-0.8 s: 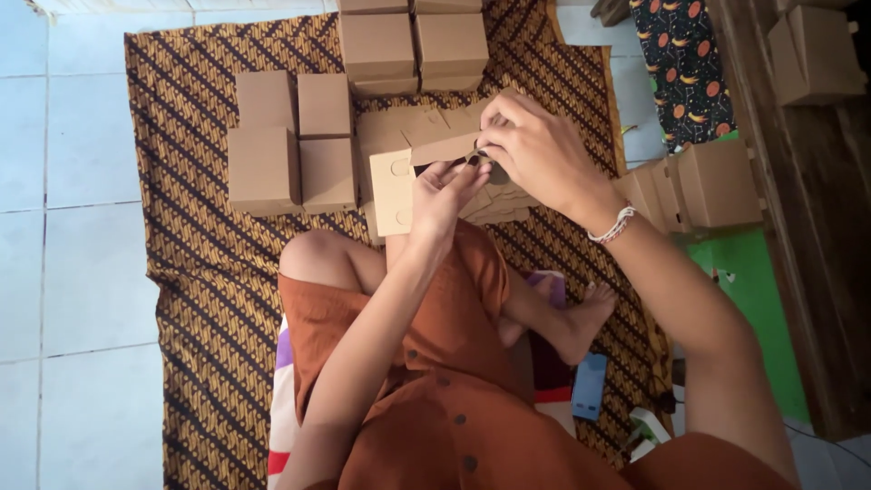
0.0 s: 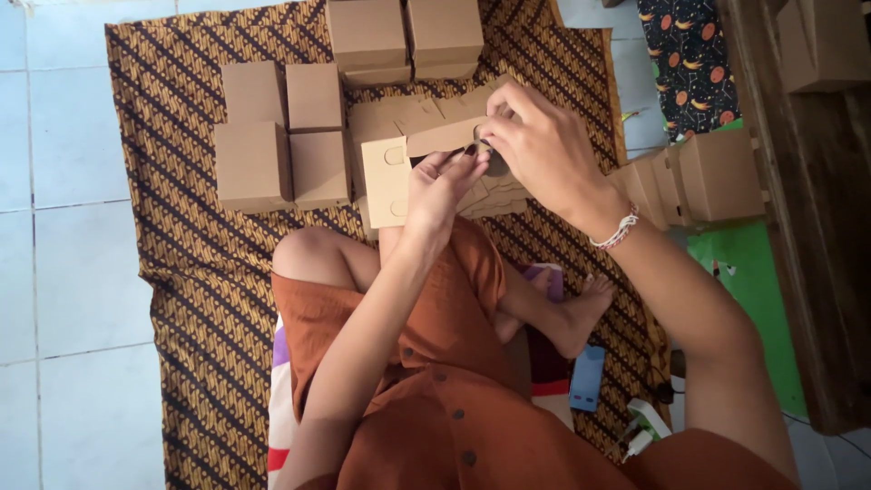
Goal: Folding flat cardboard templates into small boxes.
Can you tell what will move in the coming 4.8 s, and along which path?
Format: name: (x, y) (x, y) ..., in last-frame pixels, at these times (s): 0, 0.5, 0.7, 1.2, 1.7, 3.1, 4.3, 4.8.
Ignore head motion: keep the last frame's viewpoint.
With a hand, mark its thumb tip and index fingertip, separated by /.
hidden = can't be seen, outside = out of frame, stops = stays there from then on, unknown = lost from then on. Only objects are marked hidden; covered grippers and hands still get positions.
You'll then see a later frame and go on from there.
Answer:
brown cardboard box: (438, 158) (436, 155) (439, 155) (471, 151) (488, 141) (444, 180) (427, 179) (430, 177)
left hand: (465, 159)/(467, 154) (466, 142)/(468, 153) (471, 139)/(469, 152) (459, 125)/(463, 137) (313, 158)/(294, 99) (336, 171)/(374, 143) (349, 163)/(385, 169) (353, 164)/(385, 167)
right hand: (490, 128)/(494, 131) (488, 147)/(488, 153) (501, 159)/(485, 148) (522, 169)/(517, 105) (594, 109)/(595, 68) (535, 161)/(518, 92) (499, 261)/(477, 164) (483, 249)/(492, 152)

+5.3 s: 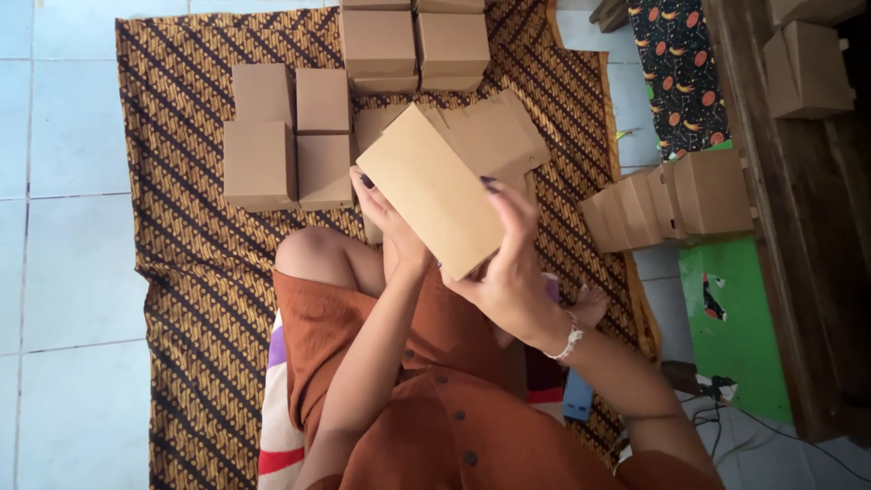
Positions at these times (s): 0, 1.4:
brown cardboard box: (435, 189) (469, 219)
left hand: (364, 173)/(392, 183) (416, 214)/(402, 152)
right hand: (438, 261)/(492, 191) (539, 211)/(543, 158)

